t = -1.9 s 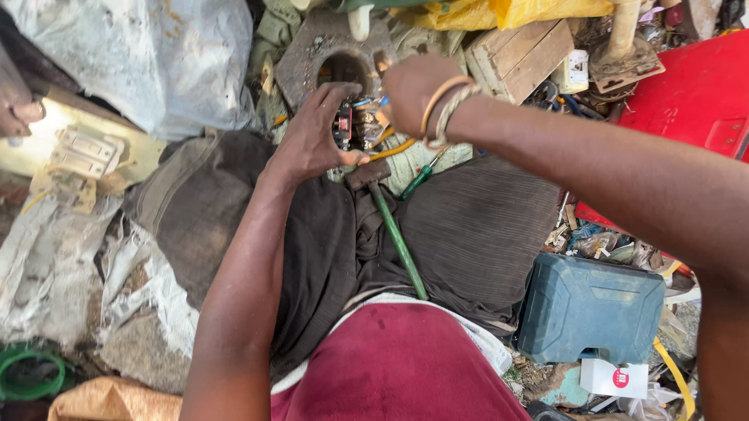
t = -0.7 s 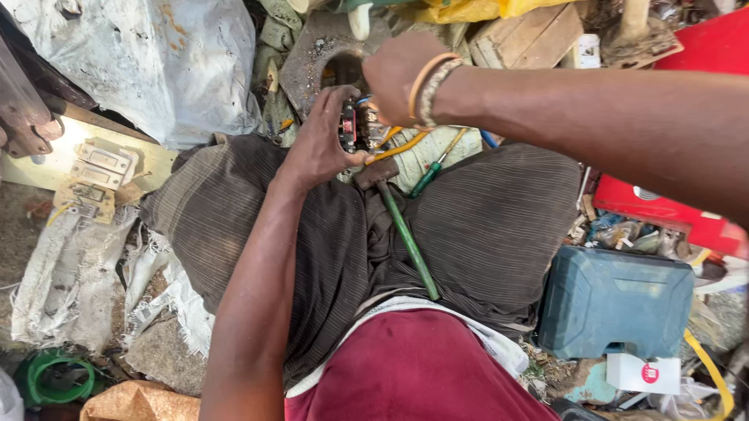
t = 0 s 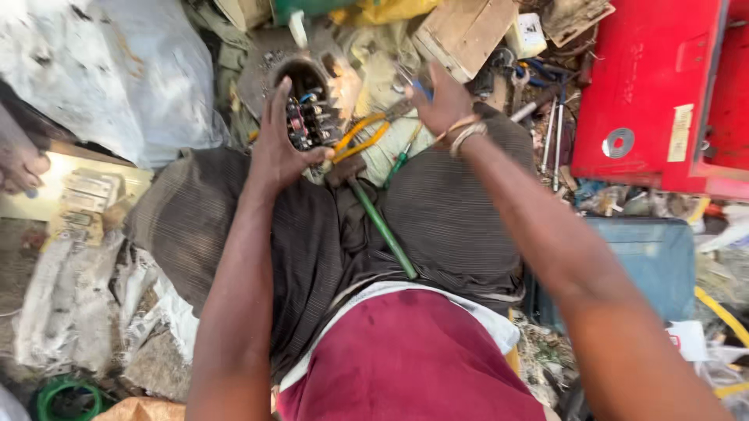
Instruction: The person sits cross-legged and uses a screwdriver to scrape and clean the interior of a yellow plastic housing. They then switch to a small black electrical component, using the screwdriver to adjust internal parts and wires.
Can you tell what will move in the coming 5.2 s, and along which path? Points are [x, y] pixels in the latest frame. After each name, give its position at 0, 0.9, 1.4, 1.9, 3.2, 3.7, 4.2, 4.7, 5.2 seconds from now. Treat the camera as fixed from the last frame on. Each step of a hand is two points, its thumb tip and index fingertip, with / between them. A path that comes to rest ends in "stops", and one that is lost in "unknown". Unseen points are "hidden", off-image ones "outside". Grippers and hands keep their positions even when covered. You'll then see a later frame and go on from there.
green-handled screwdriver with yellow shaft: [405, 152] [408, 151] [385, 237] [373, 258] [346, 210] [331, 213] [331, 205] [342, 214] [356, 226]
small blue screwdriver: [417, 87] [351, 129] stops
left hand: [331, 154]/[280, 75] [307, 199]/[299, 186] [368, 263]/[377, 241] [356, 321]/[375, 288] [205, 157]/[286, 187] [185, 144]/[249, 184] [215, 144]/[271, 180] [270, 163]/[296, 140] [283, 157]/[318, 149]
right hand: [395, 88]/[405, 75] [402, 127]/[392, 130] [406, 248]/[416, 236] [403, 199]/[406, 181] [407, 218]/[377, 229] [387, 219]/[376, 229] [382, 206]/[376, 225] [359, 236]/[356, 231] [377, 233]/[363, 240]

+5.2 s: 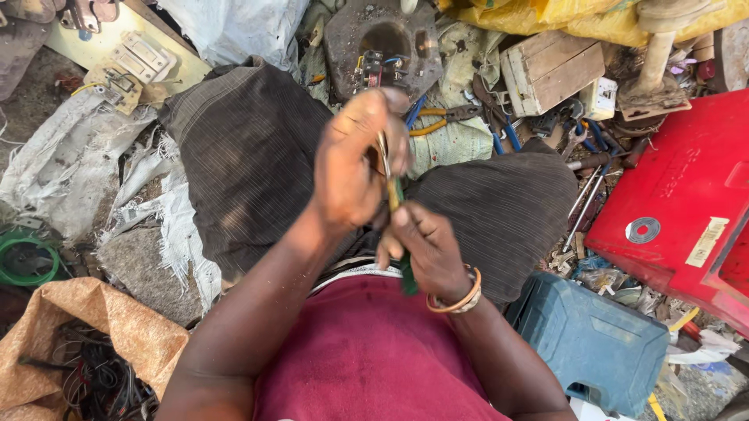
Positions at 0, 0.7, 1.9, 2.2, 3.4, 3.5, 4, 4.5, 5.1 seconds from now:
green-handled screwdriver with yellow shaft: [393, 195] [402, 207] [411, 212] [409, 216] [455, 179] [453, 174] [463, 162] [443, 127] [436, 99]
left hand: [359, 95]/[394, 103] [341, 73]/[355, 143] [353, 213]/[338, 196] [358, 218]/[341, 199] [436, 174]/[450, 167] [436, 173]/[451, 165] [440, 163]/[436, 160] [434, 113]/[452, 122] [428, 77]/[437, 79]
right hand: [406, 210]/[386, 212] [413, 224]/[393, 241] [467, 238]/[471, 205] [468, 211]/[455, 253] [459, 191]/[473, 191] [460, 189]/[473, 188] [473, 185]/[482, 176] [448, 153]/[461, 144] [443, 106]/[449, 109]

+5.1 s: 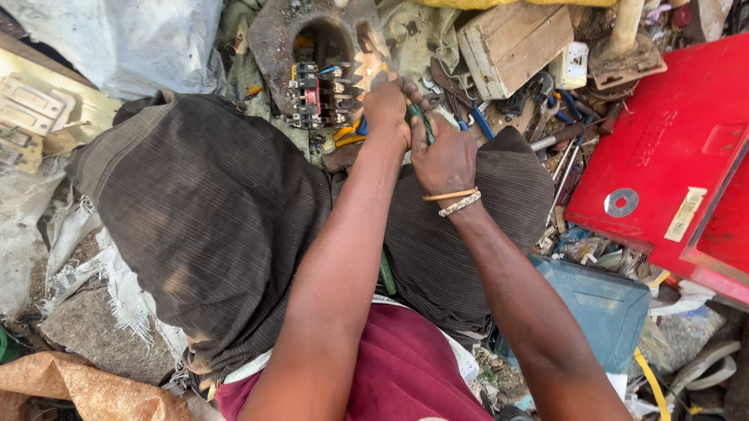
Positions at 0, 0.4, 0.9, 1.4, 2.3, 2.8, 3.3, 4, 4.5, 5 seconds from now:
green-handled screwdriver with yellow shaft: [407, 103] [408, 103] [403, 102] [399, 104] [394, 93] [454, 158] [402, 129] [385, 120] [379, 114] [376, 116]
black electrical contactor: [318, 96] [318, 96] [318, 96] [318, 96] [318, 96] [318, 96] [341, 112] [342, 111] [339, 112] [341, 119]
left hand: [396, 74]/[406, 77] [394, 71]/[401, 71] [389, 62]/[399, 66] [379, 62]/[392, 65] [386, 67]/[398, 67] [348, 152]/[317, 84] [364, 151]/[365, 103] [365, 153]/[364, 98] [375, 159]/[327, 65] [371, 163]/[337, 73]
right hand: [414, 117]/[422, 117] [415, 120]/[423, 123] [417, 115]/[412, 133] [400, 133]/[415, 122] [411, 111]/[409, 129] [471, 185]/[486, 165] [428, 146]/[428, 128] [403, 131]/[422, 121] [388, 126]/[404, 119] [401, 130]/[397, 99]

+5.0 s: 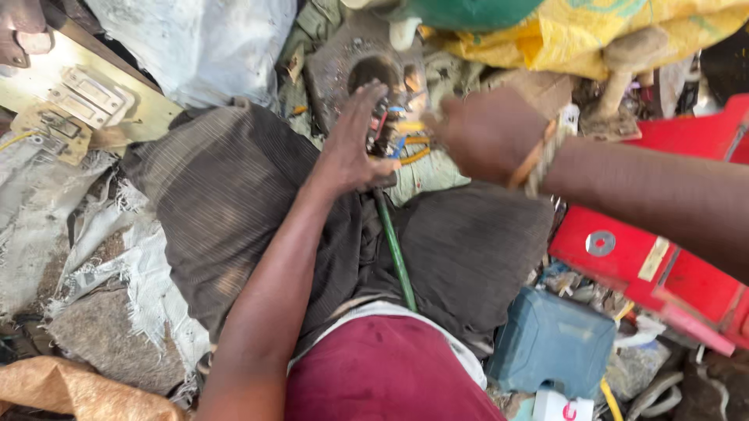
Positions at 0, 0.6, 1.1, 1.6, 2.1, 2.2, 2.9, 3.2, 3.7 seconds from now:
green-handled screwdriver with yellow shaft: [424, 125] [445, 115] [447, 105] [449, 106] [444, 109] [443, 107] [445, 105] [445, 106] [439, 115]
left hand: [399, 169]/[381, 82] [402, 166]/[388, 77] [399, 163]/[404, 101] stops
right hand: [447, 141]/[444, 113] [459, 125]/[460, 98] [467, 116]/[454, 95] [470, 115]/[456, 98] [464, 115]/[454, 96] [462, 114]/[455, 96] [468, 116]/[457, 93] [470, 116]/[457, 98] [451, 122]/[449, 101]

